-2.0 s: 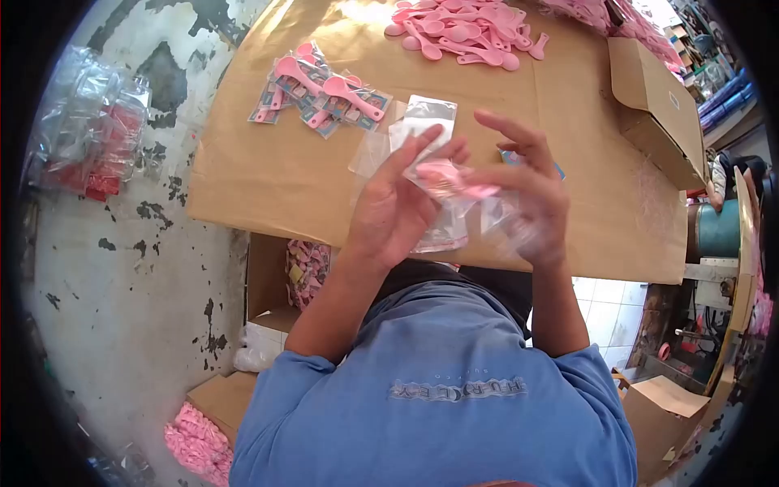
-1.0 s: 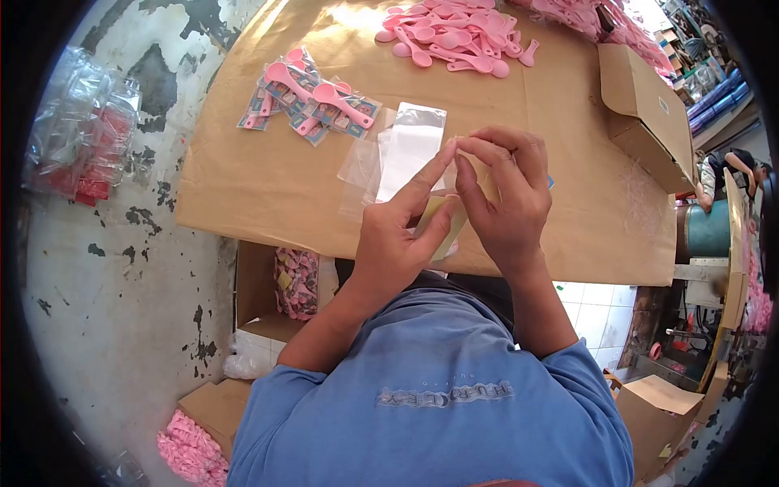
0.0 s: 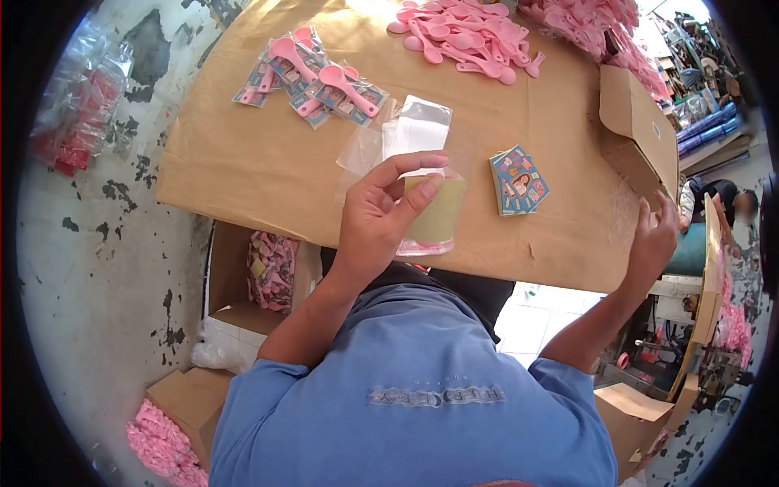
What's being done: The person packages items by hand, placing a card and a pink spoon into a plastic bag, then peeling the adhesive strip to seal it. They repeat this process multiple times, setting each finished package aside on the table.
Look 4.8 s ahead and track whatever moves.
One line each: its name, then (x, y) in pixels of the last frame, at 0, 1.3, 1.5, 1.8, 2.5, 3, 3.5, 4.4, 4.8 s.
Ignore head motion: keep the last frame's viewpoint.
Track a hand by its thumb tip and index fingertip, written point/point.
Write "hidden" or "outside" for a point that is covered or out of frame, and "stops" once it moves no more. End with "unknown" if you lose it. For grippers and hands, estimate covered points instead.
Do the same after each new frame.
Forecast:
packaged pink spoon with card: (433, 209) (453, 203) (457, 208) (457, 218) (456, 221) (456, 211) (271, 91) (273, 104) (273, 104)
clear plastic bag: hidden hidden hidden hidden hidden hidden (448, 192) (424, 194) (417, 187)
left hand: (435, 186)/(441, 163) (471, 182)/(468, 168) (458, 181)/(459, 166) (450, 190)/(453, 172) (437, 193)/(438, 179) (453, 220)/(461, 173) (279, 125)/(296, 85) (431, 177)/(444, 175) (419, 167)/(431, 156)
right hand: (646, 200)/(660, 192) (500, 196)/(495, 185) (501, 190)/(495, 179) (503, 194)/(496, 182) (498, 204)/(494, 198) (495, 210)/(506, 168) (496, 199)/(499, 178) (466, 210)/(475, 168) (536, 185)/(548, 175)

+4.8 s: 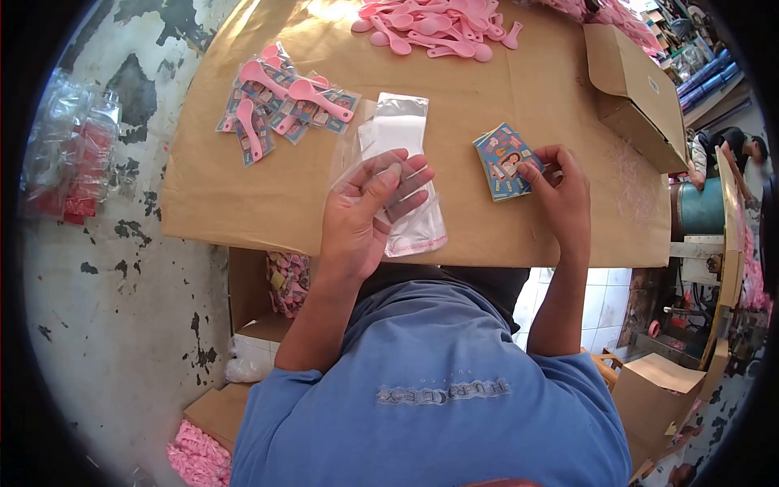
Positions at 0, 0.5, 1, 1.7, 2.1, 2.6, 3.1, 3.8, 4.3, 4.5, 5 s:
clear plastic bag: (392, 189) (368, 167) (381, 158) (389, 166) (396, 176) (422, 191) (416, 208) (287, 204) (308, 220) (298, 223) (300, 212)
blue printed card: (508, 161) (486, 172) (459, 189) (433, 204) (432, 200) (422, 187) (409, 201) (278, 204) (301, 220) (290, 222) (289, 211)
left hand: (387, 169)/(402, 154) (360, 150)/(371, 122) (376, 139)/(382, 111) (392, 155)/(401, 122) (406, 160)/(419, 131) (436, 171)/(434, 137) (403, 172)/(398, 122) (238, 174)/(252, 146) (267, 191)/(287, 161) (259, 195)/(278, 167) (258, 186)/(278, 160)
right hand: (526, 163)/(539, 151) (514, 173)/(507, 169) (484, 189)/(477, 188) (459, 207)/(451, 204) (466, 202)/(466, 194) (454, 198)/(451, 187) (434, 216)/(446, 212) (444, 147)/(435, 133) (371, 37)/(363, 14) (377, 49)/(368, 34) (469, 75)/(454, 50)

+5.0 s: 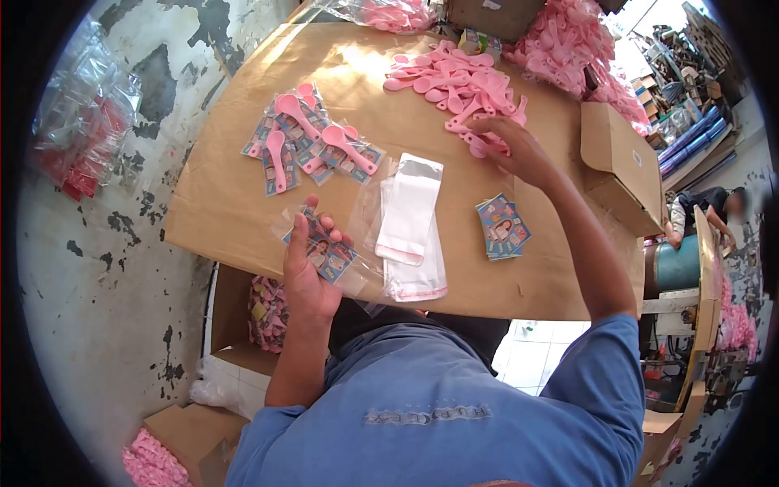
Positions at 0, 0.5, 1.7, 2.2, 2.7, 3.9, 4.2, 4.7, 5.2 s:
clear plastic bag: (326, 250) (326, 262) (392, 215) (426, 241) (442, 250) (462, 263) (474, 267) (460, 273) (440, 263)
blue printed card: (321, 247) (322, 259) (386, 210) (425, 239) (438, 241) (462, 268) (473, 275) (458, 281) (440, 263)
pink plastic spoon: hidden (495, 159) (425, 239) (421, 228) (434, 231) (471, 246) (485, 258) (467, 258) (447, 235)
left hand: (292, 218)/(312, 198) (294, 229)/(311, 209) (348, 187)/(370, 159) (412, 204)/(431, 188) (426, 193)/(458, 190) (462, 257)/(460, 205) (470, 267)/(474, 216) (462, 266)/(460, 230) (437, 244)/(438, 219)
right hand: (483, 150)/(473, 126) (481, 139)/(475, 126) (473, 265)/(475, 257) (453, 275)/(475, 245) (470, 248)/(456, 235) (487, 223)/(492, 204) (500, 227)/(507, 218) (569, 205)/(577, 196) (474, 242)/(469, 233)

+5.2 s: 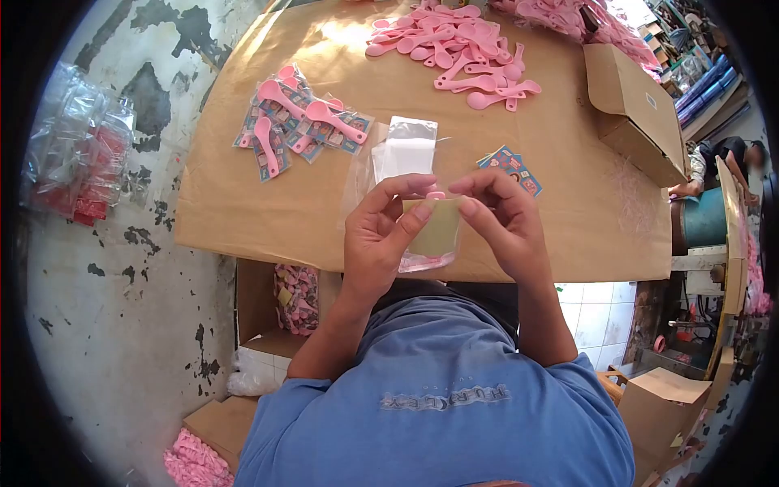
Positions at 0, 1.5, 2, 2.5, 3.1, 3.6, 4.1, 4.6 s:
clear plastic bag: (430, 228) (450, 217) (290, 129) (274, 120) (265, 129) stops
blue printed card: (430, 228) (450, 218) (290, 129) (273, 122) (265, 131) stops
pink plastic spoon: (435, 196) (453, 205) (287, 119) (274, 113) (265, 125) stops
clear plastic bag: hidden hidden hidden (361, 175) (372, 157) (371, 167) (354, 161) (370, 172)
blue printed card: hidden hidden (515, 180) (514, 182) (537, 164) (552, 169) (540, 178) (440, 194)
packaged pink spoon with card: (337, 122) (337, 122) (330, 117) (302, 126) (292, 129) stops
left hand: (425, 207)/(425, 180) (432, 231)/(443, 198) (316, 146)/(327, 112) (315, 143)/(320, 133) (388, 179)/(368, 181) (359, 167)/(353, 173) (357, 165)/(333, 141) (382, 177)/(352, 149)
right hand: (468, 201)/(462, 191) (484, 210)/(495, 176) (550, 197)/(553, 184) (528, 186)/(540, 181) (542, 173)/(542, 177) (560, 178)/(553, 180) (547, 194)/(543, 182) (450, 211)/(446, 204)

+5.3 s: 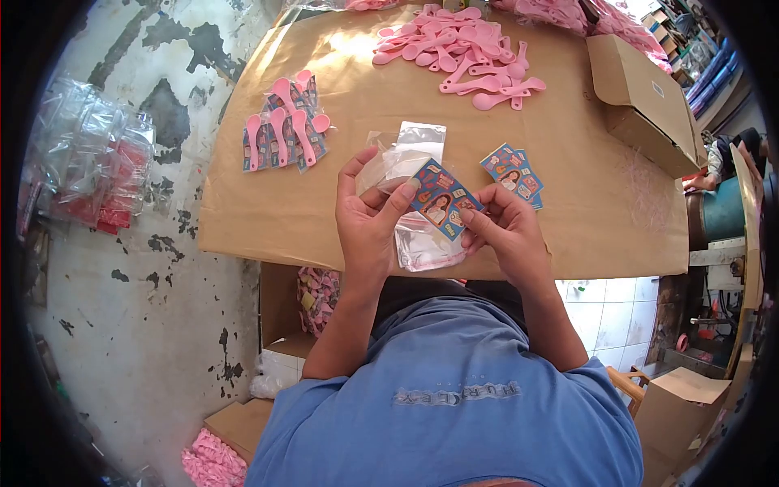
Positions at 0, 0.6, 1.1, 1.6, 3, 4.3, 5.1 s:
clear plastic bag: (399, 177) (426, 187) (426, 200) (428, 203) (354, 199) (429, 196) (427, 200)
blue printed card: (444, 201) (421, 184) (421, 195) (418, 194) (350, 197) (421, 184) (417, 189)
pink plastic spoon: hidden hidden (503, 91) (503, 91) (546, 90) (408, 174) (406, 182)
left hand: (410, 186)/(377, 152) (429, 199)/(386, 155) (396, 180)/(394, 141) (419, 176)/(415, 131) (321, 174)/(342, 158) (403, 155)/(430, 139) (392, 151)/(431, 136)
right hand: (466, 211)/(466, 209) (457, 194)/(456, 186) (448, 205)/(449, 200) (442, 213)/(458, 205) (569, 77)/(574, 73) (444, 210)/(464, 175) (451, 204)/(423, 184)

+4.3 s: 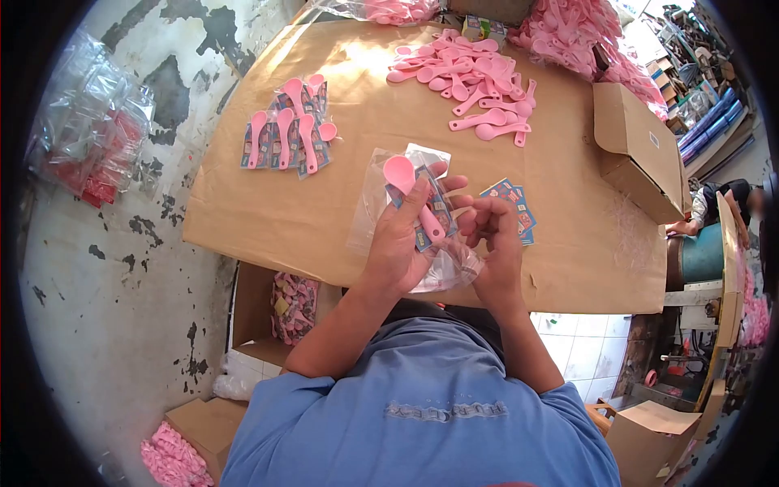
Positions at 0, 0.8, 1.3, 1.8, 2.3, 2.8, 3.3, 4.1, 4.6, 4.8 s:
clear plastic bag: (431, 222) (431, 224) (459, 237) (441, 243) (450, 254) (441, 242) (443, 241) (452, 241) (304, 135) (323, 160)
blue printed card: (426, 209) (424, 213) (459, 240) (440, 251) (449, 261) (441, 245) (443, 240) (452, 242) (304, 138) (326, 161)
pink plastic spoon: (415, 197) (414, 205) (450, 269) (432, 280) (432, 276) (432, 271) (447, 216) (456, 218) (302, 131) (318, 157)
blue printed card: hidden hidden hidden hidden hidden (506, 197) (506, 197) (506, 197) (506, 197) (503, 213)
left hand: (416, 179)/(441, 167) (407, 174)/(443, 164) (457, 225)/(460, 186) (447, 233)/(445, 184) (454, 253)/(456, 197) (442, 228)/(449, 203) (426, 224)/(433, 203) (446, 242)/(448, 212) (303, 162)/(300, 145) (367, 192)/(356, 180)
right hand: (446, 237)/(469, 206) (455, 233)/(435, 211) (466, 238)/(480, 185) (480, 208)/(489, 187) (479, 200)/(481, 188) (579, 202)/(580, 203) (469, 220)/(463, 211) (473, 231)/(477, 205) (534, 203)/(542, 191) (525, 216)/(540, 208)

